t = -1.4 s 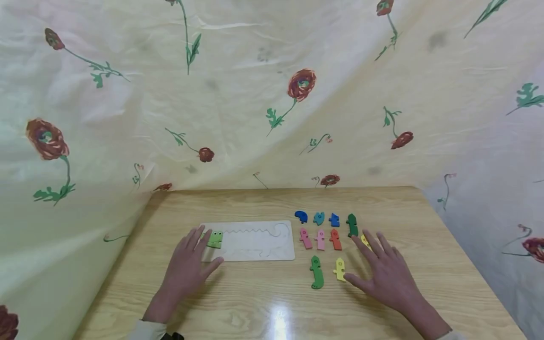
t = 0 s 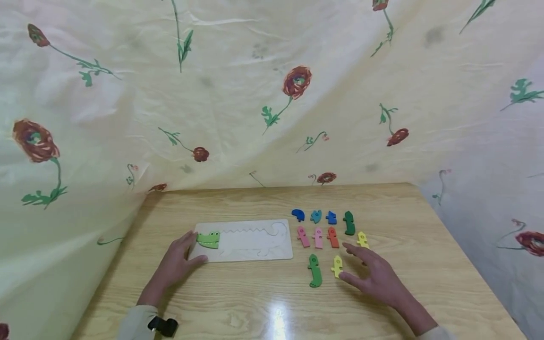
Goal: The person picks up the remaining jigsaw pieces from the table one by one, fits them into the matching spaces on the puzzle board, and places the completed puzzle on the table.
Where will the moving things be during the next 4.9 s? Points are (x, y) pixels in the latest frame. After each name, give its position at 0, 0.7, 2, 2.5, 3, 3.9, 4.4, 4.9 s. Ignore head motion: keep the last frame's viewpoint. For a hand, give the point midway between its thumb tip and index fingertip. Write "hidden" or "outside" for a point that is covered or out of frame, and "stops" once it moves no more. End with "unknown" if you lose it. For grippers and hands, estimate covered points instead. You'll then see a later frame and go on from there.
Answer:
yellow puzzle piece: (337, 266) (337, 266) (338, 266) (339, 266) (338, 262) (320, 241) (303, 230) (283, 224)
right hand: (350, 258) (348, 260) (345, 267) (345, 268) (345, 263) (328, 243) (311, 232) (290, 225)

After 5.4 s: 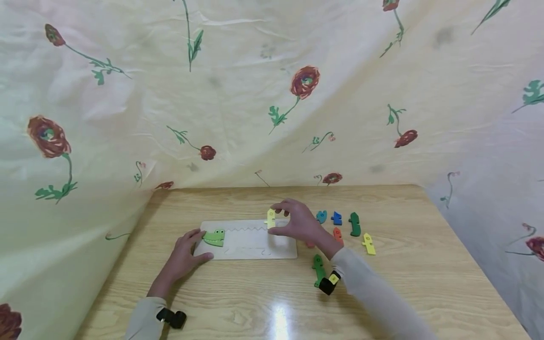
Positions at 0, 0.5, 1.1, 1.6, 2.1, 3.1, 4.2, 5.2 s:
yellow puzzle piece: (271, 219) (257, 220) (242, 225) (232, 230) (228, 233) (227, 235) stops
right hand: (278, 221) (264, 221) (250, 227) (239, 231) (235, 234) (234, 236) (234, 238) (239, 233)

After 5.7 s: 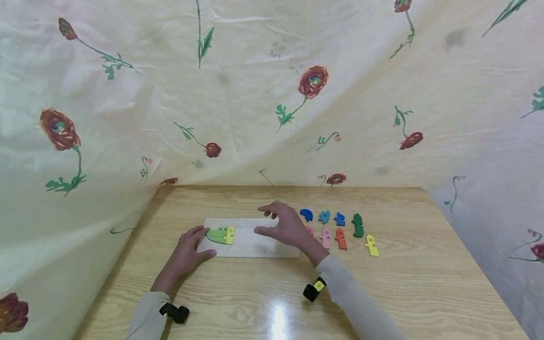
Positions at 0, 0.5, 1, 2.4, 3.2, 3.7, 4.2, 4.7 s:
right hand: (265, 221) (299, 225) (323, 238) (331, 267) (328, 269) (328, 270) (328, 270) (326, 265)

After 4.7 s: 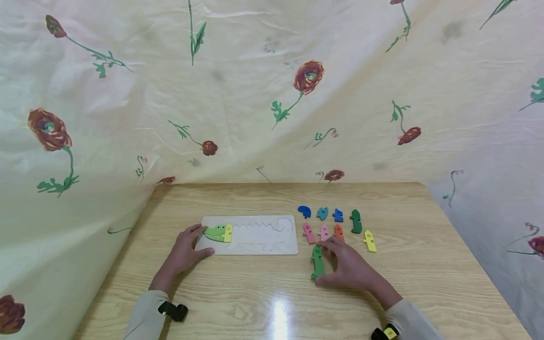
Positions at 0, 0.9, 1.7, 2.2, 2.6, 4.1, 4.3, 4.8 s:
long green puzzle piece: (318, 263) (302, 244) (282, 231) (270, 227) (261, 226) (238, 232) stops
right hand: (323, 262) (308, 244) (288, 231) (276, 228) (267, 227) (244, 233) stops

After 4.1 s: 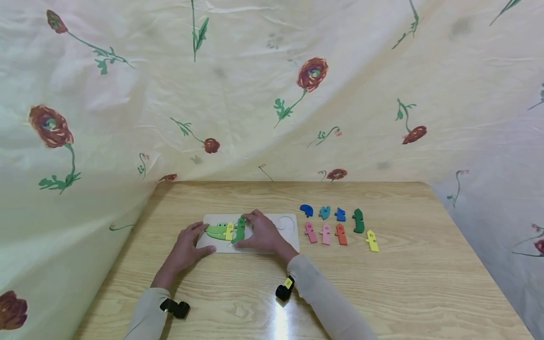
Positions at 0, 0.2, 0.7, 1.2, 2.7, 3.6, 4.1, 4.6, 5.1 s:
right hand: (246, 231) (245, 232) (243, 233) (242, 234) (261, 225) (320, 222) (350, 223) (371, 225) (379, 234)

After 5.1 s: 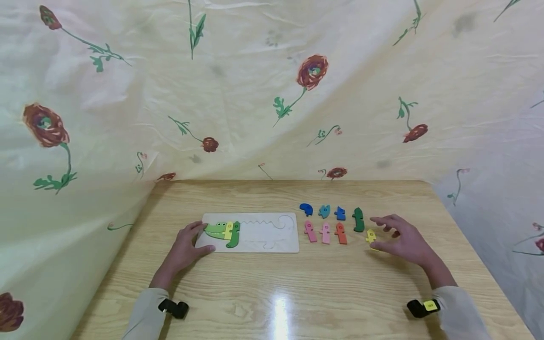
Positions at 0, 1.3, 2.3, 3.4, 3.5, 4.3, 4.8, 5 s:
yellow puzzle piece: (371, 237) (371, 237) (373, 239) (367, 235) (365, 233) (343, 222) (329, 216) (322, 215)
right hand: (379, 232) (380, 239) (380, 241) (375, 236) (373, 235) (350, 224) (336, 219) (330, 217)

